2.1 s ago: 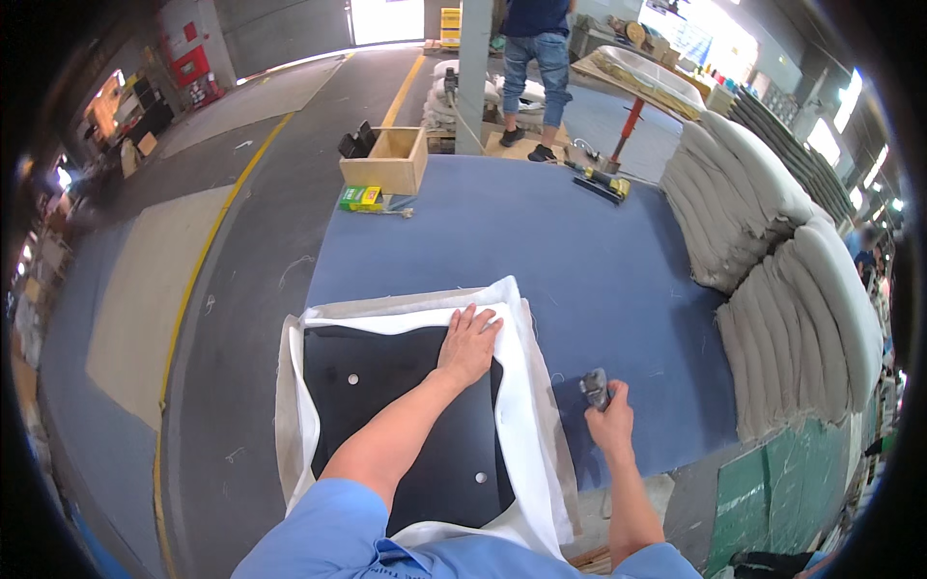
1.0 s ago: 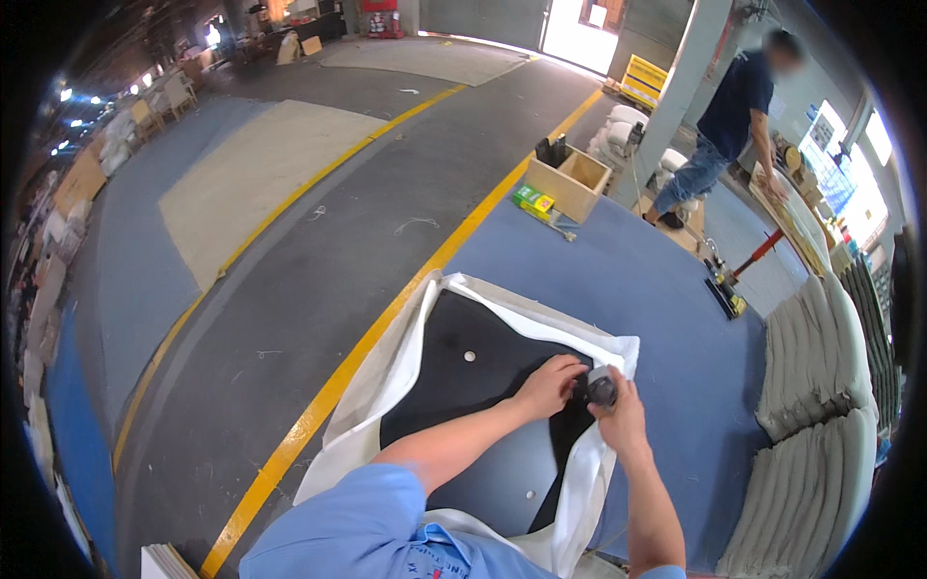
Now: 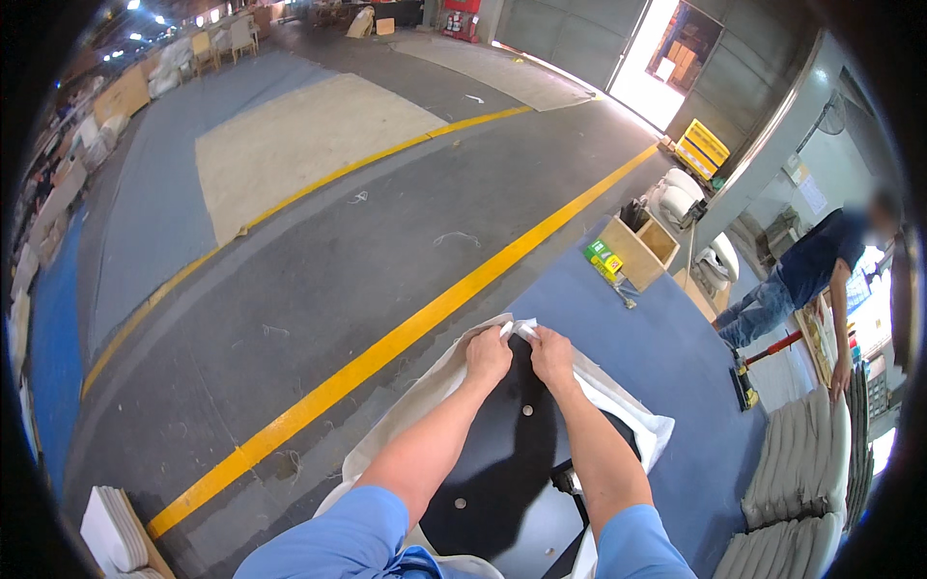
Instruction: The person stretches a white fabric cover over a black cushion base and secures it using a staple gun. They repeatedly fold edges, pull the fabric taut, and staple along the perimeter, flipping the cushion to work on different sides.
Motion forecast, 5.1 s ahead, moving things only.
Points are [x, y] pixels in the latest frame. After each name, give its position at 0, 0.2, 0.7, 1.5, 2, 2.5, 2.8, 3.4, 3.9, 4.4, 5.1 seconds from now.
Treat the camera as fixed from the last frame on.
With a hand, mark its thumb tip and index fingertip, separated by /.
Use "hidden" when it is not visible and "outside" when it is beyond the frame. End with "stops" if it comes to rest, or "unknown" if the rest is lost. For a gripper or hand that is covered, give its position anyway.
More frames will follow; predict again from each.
silver pneumatic staple gun: [569, 482] [569, 482] [569, 482] [569, 482] [569, 482] [592, 462] [581, 384] [543, 348] [640, 500] outside outside
left hand: [508, 331]/[502, 335] [502, 327]/[498, 331] [503, 319]/[498, 325] [513, 327]/[510, 324] [518, 363]/[516, 341] [527, 379]/[523, 350] [525, 378]/[525, 352] [520, 379]/[521, 354] [517, 375]/[521, 353] [511, 394]/[522, 370] [580, 505]/[599, 497]
right hand: [529, 334]/[532, 330] [524, 326]/[523, 322] [529, 323]/[530, 319] [505, 366]/[508, 338] [552, 436]/[557, 427] [586, 484]/[610, 455] [560, 392]/[569, 381] [520, 355]/[527, 344] [630, 511]/[657, 477] outside/[634, 563] outside

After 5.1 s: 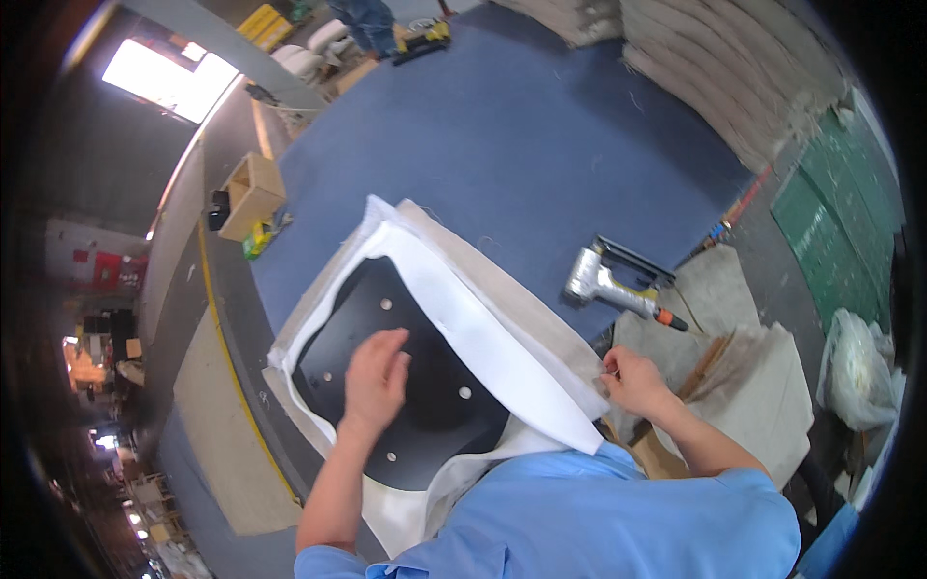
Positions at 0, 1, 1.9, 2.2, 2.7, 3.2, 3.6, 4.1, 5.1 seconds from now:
left hand: [405, 360]/[403, 333] [513, 423]/[541, 390] [461, 407]/[469, 375] [366, 241]/[374, 213] [375, 252]/[378, 248] [368, 233]/[356, 236] [380, 227]/[383, 236] [381, 225]/[384, 231] [379, 221]/[382, 227]
right hand: [598, 382]/[605, 360] [589, 386]/[593, 385] [587, 376]/[591, 366] [463, 232]/[469, 219] [399, 228]/[410, 225] [390, 226]/[400, 230] [400, 206]/[407, 218] [399, 218]/[394, 214] [394, 227]/[395, 222]

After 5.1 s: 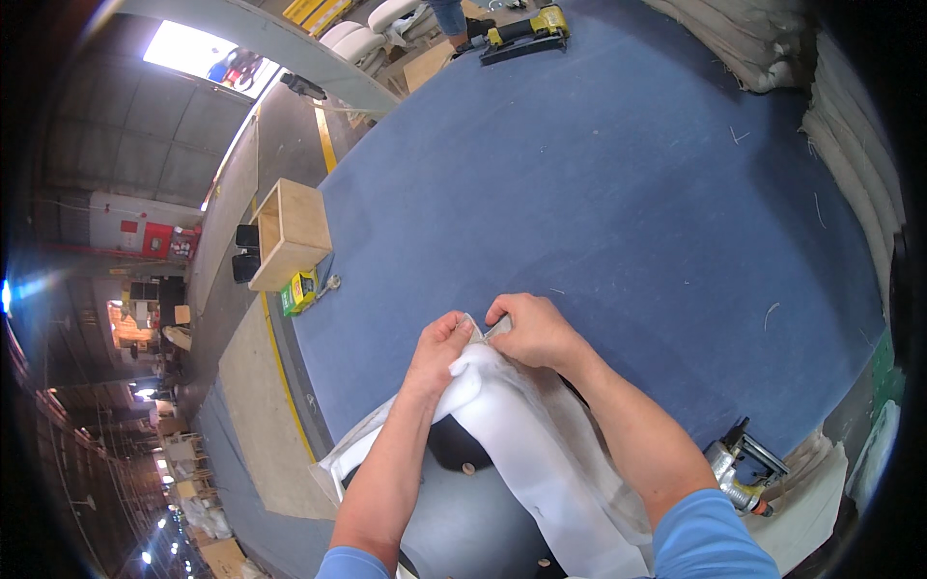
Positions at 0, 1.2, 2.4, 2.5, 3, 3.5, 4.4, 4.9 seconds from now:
left hand: [472, 318]/[477, 329] [472, 318]/[479, 326] [496, 325]/[479, 335] [498, 330]/[477, 340] [501, 345]/[480, 334] [479, 337]/[470, 332] [502, 332]/[473, 326] [477, 339]/[472, 341]

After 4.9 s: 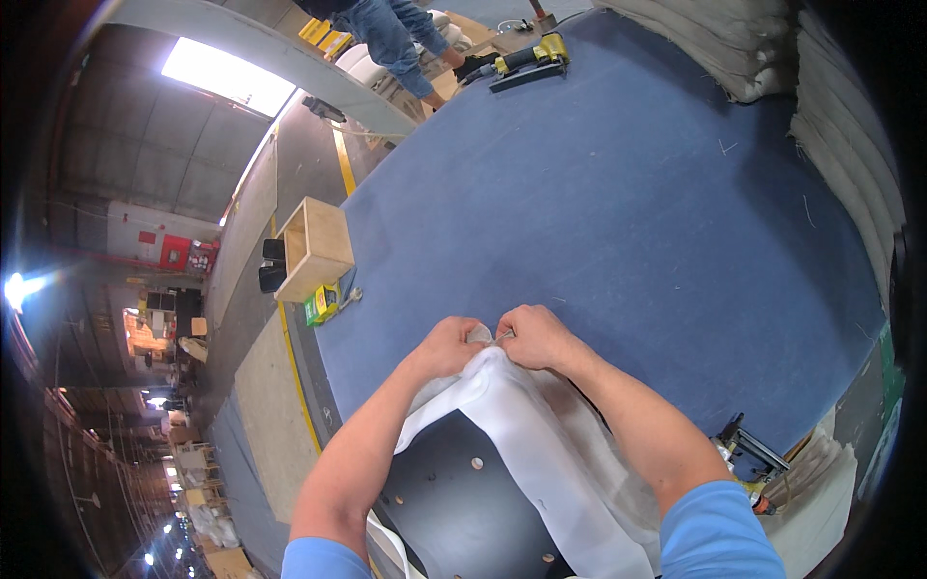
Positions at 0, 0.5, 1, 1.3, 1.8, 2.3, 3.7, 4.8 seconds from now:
left hand: [488, 346]/[484, 348] [490, 348]/[489, 349] [482, 349]/[486, 345] [483, 361]/[488, 354] [466, 381]/[479, 367] [463, 388]/[482, 370] stops
right hand: [502, 344]/[502, 338] [503, 348]/[502, 342] [507, 353]/[503, 348] [508, 366]/[503, 357] [504, 377]/[494, 366] [516, 381]/[499, 373] stops

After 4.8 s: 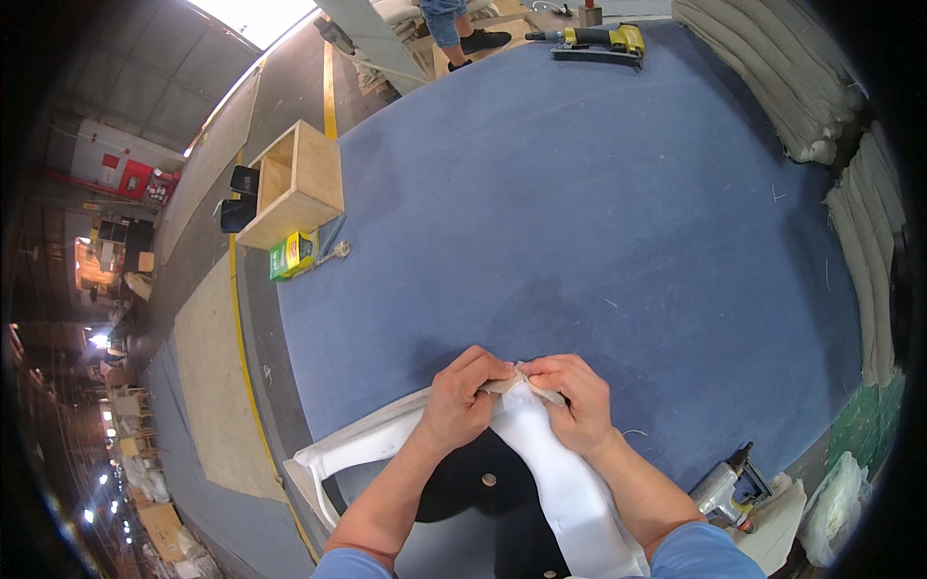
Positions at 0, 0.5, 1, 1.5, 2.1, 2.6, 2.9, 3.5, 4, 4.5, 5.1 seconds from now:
black seat base with white padding and beige fabric cover: [479, 530] [481, 529] [480, 528] [475, 524] [457, 528] [470, 530] stops
silver pneumatic staple gun: [729, 492] [729, 492] [729, 492] [729, 492] [729, 492] [728, 488] [733, 477] [627, 371] [541, 361] [538, 360] [722, 381]
left hand: [481, 387]/[503, 374] [491, 383]/[509, 375] [494, 385]/[505, 383] [512, 357]/[525, 358] [512, 354]/[522, 352] [528, 371]/[538, 351] [533, 374]/[544, 350] [543, 377]/[550, 344] [545, 383]/[551, 353] [545, 382]/[547, 360] [545, 375]/[549, 339]
right hand: [540, 389]/[536, 381] [533, 401]/[533, 397] [530, 406]/[527, 403] [522, 408]/[516, 408] [499, 416]/[496, 405] [724, 508]/[734, 497] [725, 504]/[740, 487] [650, 407]/[584, 341] [609, 355]/[512, 365] [606, 362]/[513, 367] [725, 387]/[702, 331]

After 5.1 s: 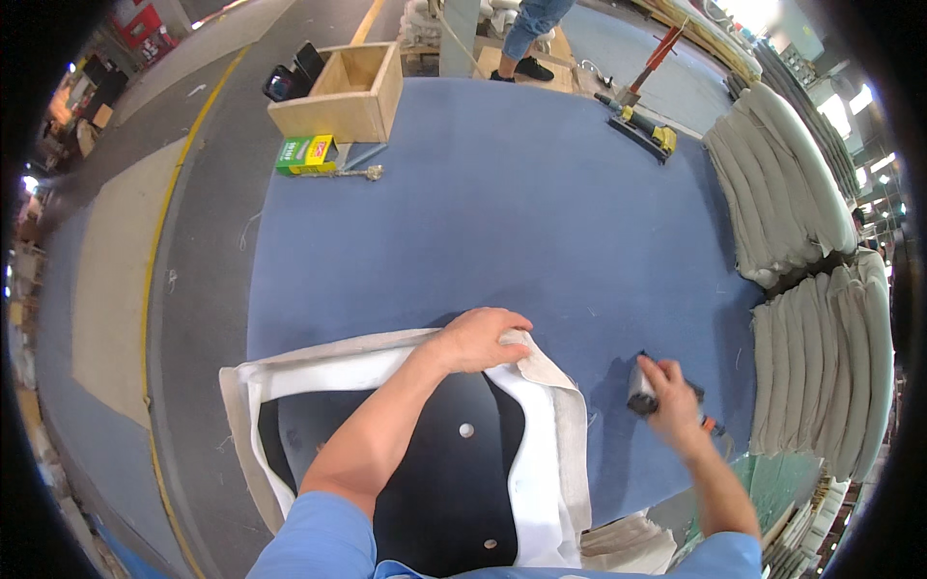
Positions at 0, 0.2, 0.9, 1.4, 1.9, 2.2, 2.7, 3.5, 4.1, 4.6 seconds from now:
black seat base with white padding and beige fabric cover: [408, 486] [404, 502] [406, 463] [405, 492] [441, 494] [441, 494] [457, 485] [470, 480] stops
silver pneumatic staple gun: [656, 392] [631, 413] [637, 440] [637, 440] [637, 440] [637, 440] [637, 440] hidden hidden hidden
left hand: [526, 350]/[530, 324] [509, 341]/[510, 310] [296, 519]/[294, 507] [301, 553]/[315, 554] [318, 548]/[304, 533] [264, 437]/[245, 412] [263, 375]/[277, 373] [273, 357]/[281, 360] stops
right hand: [648, 406]/[643, 357] [625, 423]/[626, 381] [560, 489]/[560, 478] [601, 480]/[587, 480] [610, 433]/[604, 423] [320, 423]/[313, 400] [280, 410]/[276, 406] [275, 395]/[282, 386] [280, 374]/[287, 366] [287, 372]/[295, 362]

